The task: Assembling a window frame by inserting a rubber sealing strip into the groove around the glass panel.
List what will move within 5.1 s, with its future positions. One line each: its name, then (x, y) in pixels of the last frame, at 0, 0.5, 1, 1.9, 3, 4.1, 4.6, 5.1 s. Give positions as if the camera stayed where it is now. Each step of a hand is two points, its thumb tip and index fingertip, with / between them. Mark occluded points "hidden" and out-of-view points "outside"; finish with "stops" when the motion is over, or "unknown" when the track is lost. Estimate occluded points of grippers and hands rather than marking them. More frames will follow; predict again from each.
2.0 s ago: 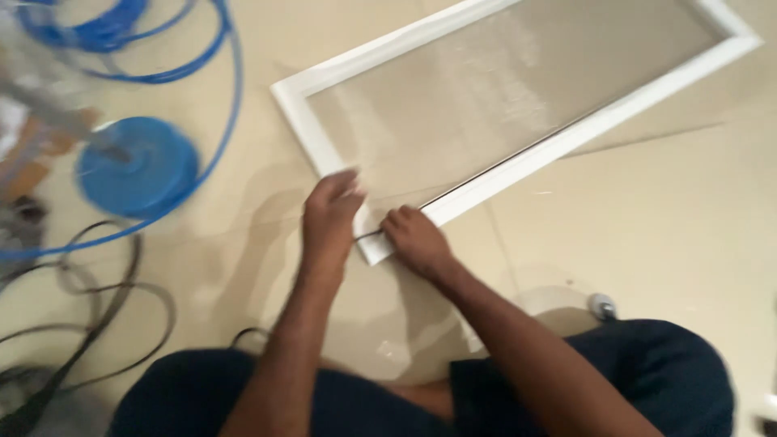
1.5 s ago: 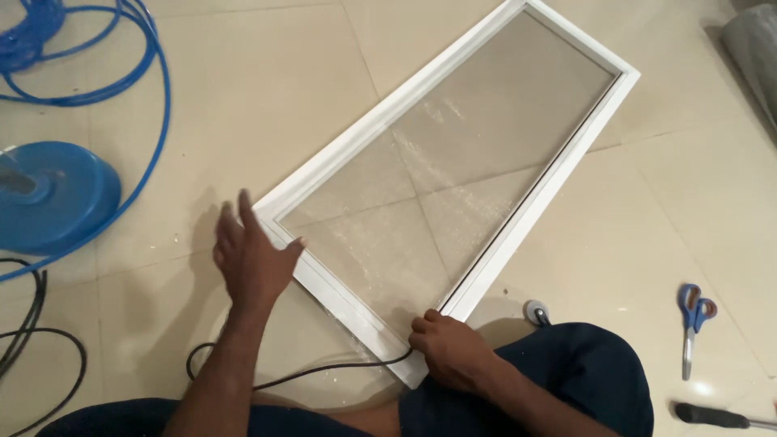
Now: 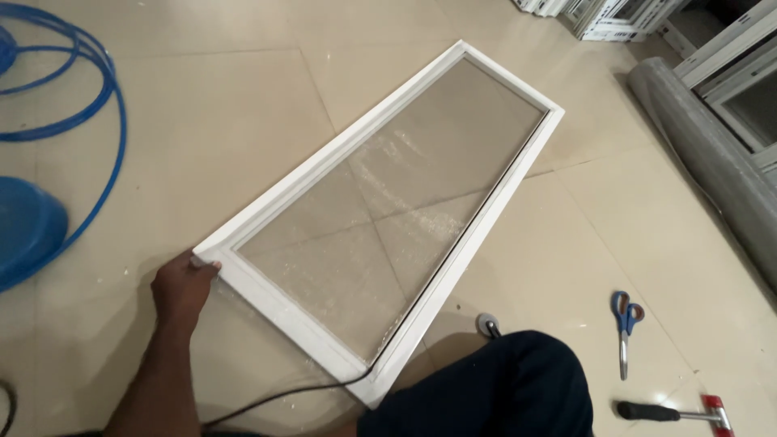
white window frame with mesh panel: (398, 200) (398, 205) (403, 201) (368, 236) (387, 227) (381, 211) (391, 210) (397, 210)
black two-wheeled spline roller: (489, 327) (508, 314) (533, 297) (412, 361) (399, 356) (279, 265) (278, 256) (369, 338)
left hand: (217, 267)/(205, 255) (221, 271)/(207, 269) (221, 281)/(205, 269) (240, 265)/(223, 263) (239, 269)/(225, 264) (228, 274)/(211, 267) (228, 270)/(223, 244) (240, 266)/(231, 238)

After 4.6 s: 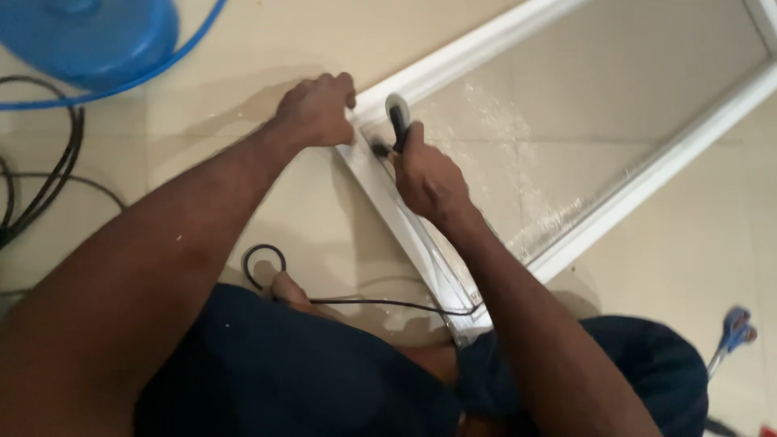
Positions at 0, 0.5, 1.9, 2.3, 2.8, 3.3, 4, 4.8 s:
white window frame with mesh panel: (571, 127) (565, 126) (600, 174) (600, 174) (576, 164) (546, 152) (526, 142) (531, 147)
black rubber sealing strip: (376, 302) (376, 302) (426, 294) (435, 252) (378, 167) (381, 167) (385, 150) (388, 150)
black two-wheeled spline roller: (395, 134) (490, 269) (513, 285) (513, 280) (520, 283) (536, 281) (510, 286) (499, 275)
left hand: (348, 140)/(347, 101) (361, 138)/(357, 96) (465, 325)/(468, 305) (509, 279)/(494, 267) (421, 155)/(404, 140) (397, 137)/(381, 120) (380, 117)/(363, 105) (378, 107)/(356, 96)
right hand: (395, 156)/(417, 145) (493, 288)/(505, 268) (523, 311)/(526, 288) (528, 310)/(526, 285) (529, 309)/(533, 292) (530, 303)/(542, 289) (505, 300)/(524, 297) (496, 289)/(513, 282)

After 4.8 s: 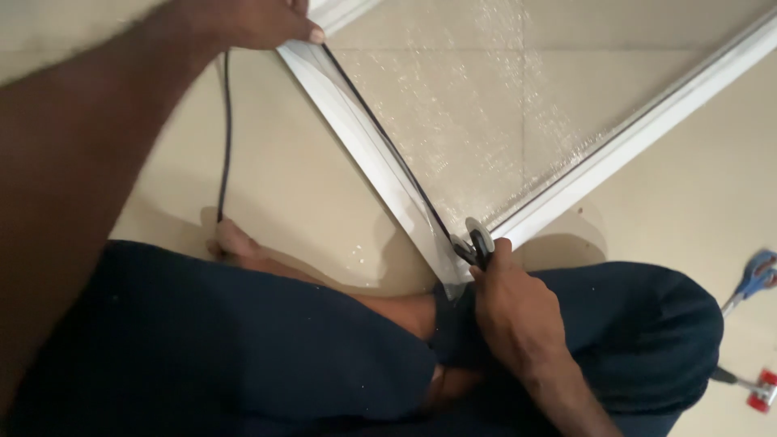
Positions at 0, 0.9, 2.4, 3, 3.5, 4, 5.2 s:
white window frame with mesh panel: (528, 73) (528, 55) (552, 55) (523, 25) outside outside (403, 3)
black rubber sealing strip: (352, 87) (328, 75) (307, 54) (258, 54) (224, 32) (192, 28) (57, 136)
black two-wheeled spline roller: (476, 248) (463, 235) (404, 137) (375, 111) (398, 138) (345, 49) (324, 28)
left hand: (311, 26)/(282, 11) (302, 24)/(273, 11) (299, 13)/outside (292, 21)/outside (281, 18)/outside (281, 17)/outside (276, 7)/outside
right hand: (470, 266)/(494, 256) (459, 253)/(493, 223) (407, 166)/(427, 149) (370, 135)/(392, 121) (374, 153)/(396, 125) (339, 96)/(360, 71) (295, 41)/(317, 10)

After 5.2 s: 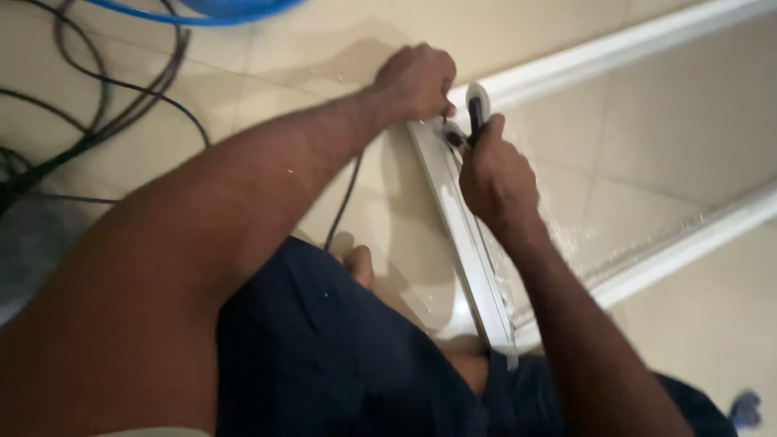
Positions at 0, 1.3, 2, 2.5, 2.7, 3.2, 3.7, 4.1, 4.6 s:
white window frame with mesh panel: (619, 158) (700, 242) (700, 242) (700, 242) (723, 261) (703, 253) (660, 256) (652, 252) (604, 246)
black rubber sealing strip: (354, 176) (410, 153) stops
black two-wheeled spline roller: (471, 124) (561, 327) (619, 373) (667, 410) outside outside outside outside hidden
right hand: (469, 135)/(494, 120) (549, 339)/(572, 320) (554, 350)/(553, 346) (633, 406)/(644, 400) outside outside outside outside outside

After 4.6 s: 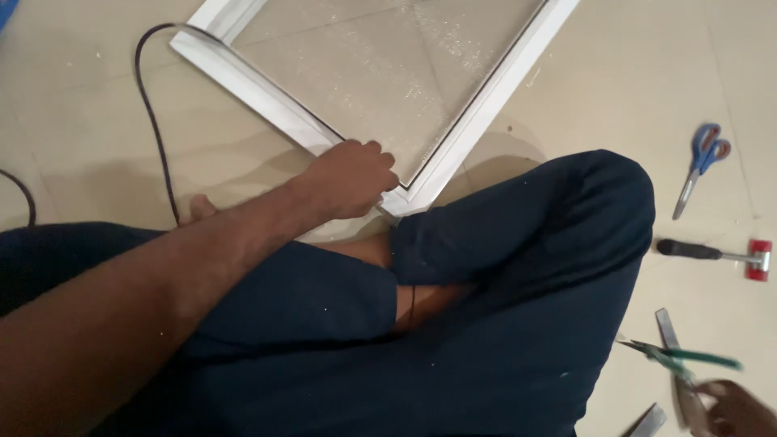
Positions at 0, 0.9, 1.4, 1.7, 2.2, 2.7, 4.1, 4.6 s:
white window frame with mesh panel: (370, 55) (372, 59) (337, 7) stops
green-handled needle-nose pliers: (674, 357) (670, 288) (488, 209) (438, 202) (429, 208) (388, 176) stops
left hand: (372, 201)/(377, 193) (380, 190)/(392, 177) (495, 246)/(489, 177) (452, 215)/(443, 199) (438, 203)/(432, 189) (423, 193)/(399, 156) (415, 180)/(400, 149) (410, 180)/(397, 155)
right hand: (666, 396)/(660, 371) (657, 315)/(661, 307) (520, 199)/(525, 184) (509, 192)/(514, 179) (471, 228)/(482, 191) (443, 191)/(442, 152) (447, 190)/(441, 153) (444, 192)/(435, 152)

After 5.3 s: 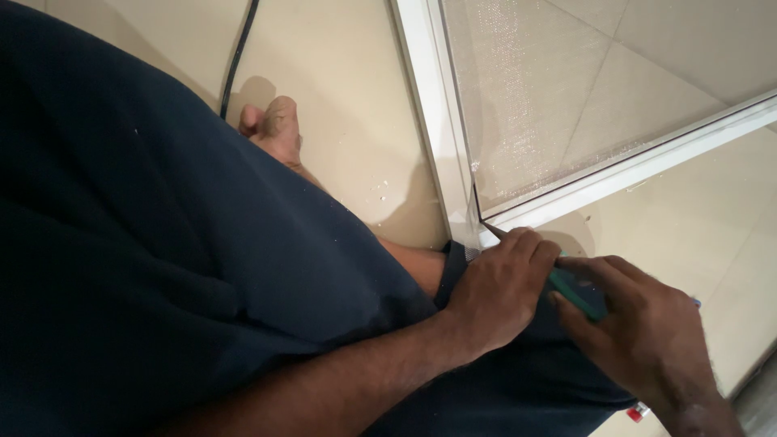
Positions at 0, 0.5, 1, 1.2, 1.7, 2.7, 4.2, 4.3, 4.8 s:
white window frame with mesh panel: (589, 79) (589, 79) (589, 79) (589, 79) (589, 79) (589, 79) (589, 79) (589, 79) outside
green-handled needle-nose pliers: (561, 279) (560, 283) (548, 282) (553, 280) (552, 278) (550, 265) (605, 430) stops
left hand: (547, 278)/(551, 252) (544, 282)/(552, 259) (543, 285)/(553, 261) (546, 284)/(561, 260) (548, 286)/(561, 259) (554, 290)/(584, 254) (558, 299)/(592, 214) (567, 287)/(596, 201) outside
right hand: (564, 313)/(576, 275) (554, 310)/(569, 269) (550, 301)/(563, 261) (554, 315)/(567, 270) (553, 310)/(575, 274) (573, 306)/(589, 267) (358, 231)/(355, 218) (374, 245)/(384, 234) (618, 235)/(623, 240)

